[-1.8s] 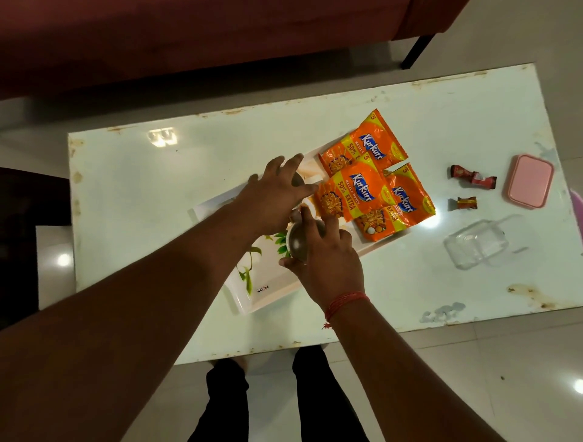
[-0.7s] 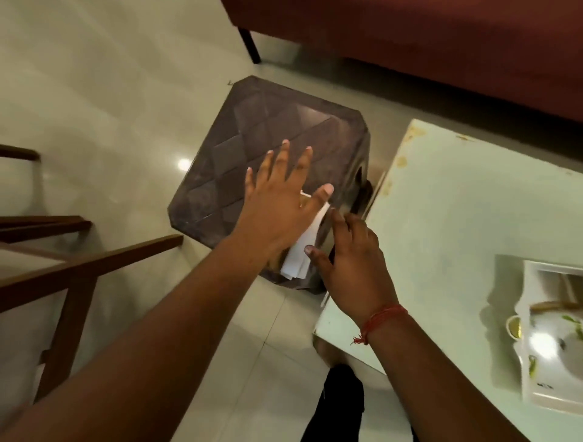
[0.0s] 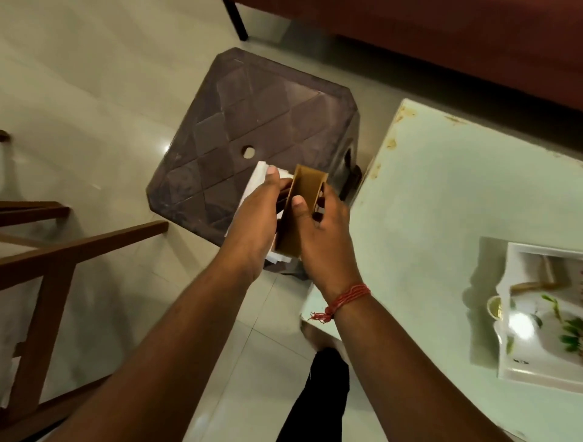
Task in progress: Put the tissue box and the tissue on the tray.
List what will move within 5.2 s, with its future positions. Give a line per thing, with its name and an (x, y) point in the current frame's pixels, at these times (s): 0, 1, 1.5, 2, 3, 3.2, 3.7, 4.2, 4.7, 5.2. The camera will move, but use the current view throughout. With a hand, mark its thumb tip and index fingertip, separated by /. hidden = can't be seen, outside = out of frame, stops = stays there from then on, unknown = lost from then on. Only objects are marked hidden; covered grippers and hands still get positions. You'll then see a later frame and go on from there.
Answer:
brown wooden tissue holder: (300, 210) (553, 307) (548, 307) (550, 318) stops
white paper tissues: (256, 196) (256, 196) (256, 196) (256, 196) (293, 232) (309, 245) (489, 349) (581, 355) (538, 355) (553, 353)
left hand: (272, 170)/(292, 177) outside (566, 294)/(550, 285) (352, 240)/(355, 230) (266, 257)/(258, 259) (284, 267)/(293, 268) (486, 339)/(484, 329) outside outside/(569, 346) outside/(570, 305)
right hand: (298, 194)/(320, 176) (579, 328)/outside outside (371, 282)/(384, 249) (304, 239)/(301, 232) (323, 253)/(315, 240) (540, 365)/(538, 349) outside outside outside/(573, 390)

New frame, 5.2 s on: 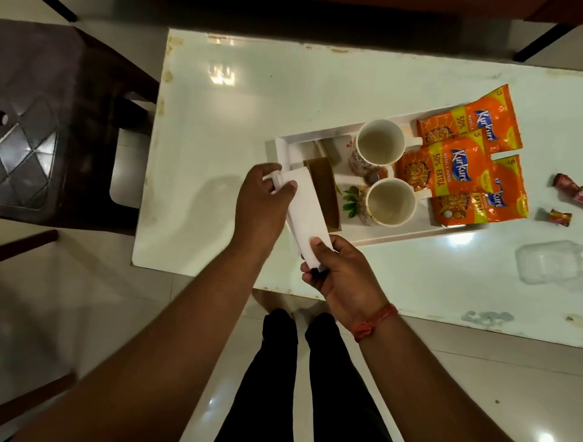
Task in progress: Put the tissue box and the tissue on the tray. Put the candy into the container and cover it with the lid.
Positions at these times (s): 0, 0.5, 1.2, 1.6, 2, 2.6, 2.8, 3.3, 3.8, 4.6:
white floral mug: (378, 146) (378, 146) (378, 146) (378, 146) (378, 146) (375, 144) (374, 144) (385, 136) (396, 134) (396, 137)
brown wooden tissue holder: (324, 192) (324, 192) (324, 192) (324, 192) (324, 192) (320, 194) (320, 193) (324, 178) (335, 171) (358, 162)
white paper tissues: (306, 217) (320, 196) (323, 198) (323, 191) (324, 193) (322, 193) (320, 193) (323, 176) (331, 168) hidden
white rectangular serving tray: (383, 180) (383, 180) (383, 180) (383, 180) (382, 183) (375, 181) (377, 180) (384, 174) (395, 174) (401, 174)
left hand: (292, 181)/(281, 166) (315, 159)/(322, 144) (319, 157)/(324, 145) (302, 159)/(287, 142) (290, 160)/(274, 159) (274, 171)/(284, 186) (270, 175)/(289, 189) (271, 138)/(287, 159) (285, 123)/(296, 148) (382, 150)/(359, 115)
right hand: (312, 238)/(307, 239) (323, 223)/(318, 225) (328, 223)/(322, 224) (346, 228)/(348, 225) (456, 159)/(468, 153) (529, 107)/(495, 144) (533, 108)/(491, 144) (549, 122)/(491, 156) (560, 138)/(500, 168) (466, 169)/(502, 138)

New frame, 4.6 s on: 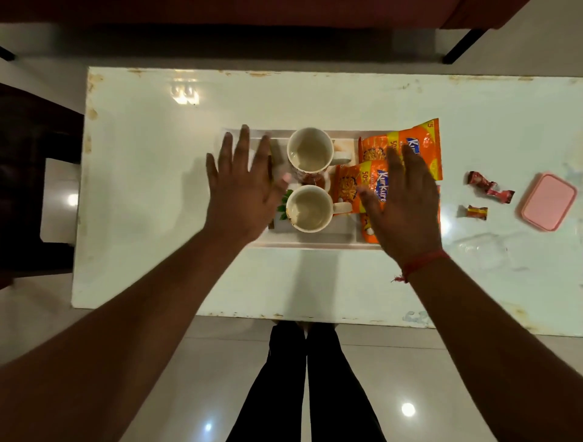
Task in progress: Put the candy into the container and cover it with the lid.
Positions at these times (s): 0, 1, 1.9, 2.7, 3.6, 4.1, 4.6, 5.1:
gold wrapped candy: (476, 212) (476, 212) (497, 212) (498, 262) (498, 262) (498, 262) (498, 262) hidden
red wrapped candy: (479, 180) (479, 180) (479, 180) (479, 180) (527, 238) (533, 255) (533, 255) hidden
red wrapped candy: (500, 193) (500, 193) (525, 194) (531, 253) (531, 253) (531, 253) (531, 253) hidden
pink plastic lid: (547, 201) (547, 201) (547, 201) (547, 201) (547, 201) (535, 197) (521, 181) (504, 237)
left hand: (284, 173)/(264, 140) (514, 219)/(511, 170) (496, 217)/(481, 202) (510, 232)/(492, 194) (515, 234)/(494, 190) (512, 223)/(497, 184) (520, 208)/(510, 178) (508, 219)/(522, 206)
right hand: (365, 183)/(396, 150) (516, 212)/(540, 177) (527, 203)/(533, 199) (519, 207)/(532, 193) (538, 240)/(540, 236) (549, 204)/(580, 193) (536, 194)/(559, 172) (563, 247)/(559, 241)

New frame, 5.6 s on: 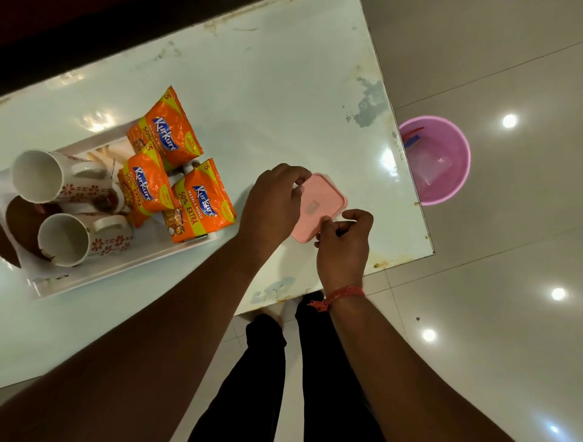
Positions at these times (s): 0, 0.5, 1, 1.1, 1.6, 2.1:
pink plastic lid: (316, 207) (317, 207) (315, 205) (314, 196) (242, 145) (237, 147)
clear plastic container: (316, 217) (316, 215) (315, 214) (316, 204) (249, 151) (246, 153)
left hand: (294, 187)/(305, 173) (296, 207)/(310, 178) (298, 204)/(309, 175) (302, 192)/(303, 168) (250, 160)/(232, 140) (248, 163)/(226, 133)
right hand: (327, 218)/(342, 215) (323, 218)/(347, 193) (323, 217)/(346, 189) (324, 215)/(352, 184) (277, 168)/(265, 138) (279, 167)/(283, 131)

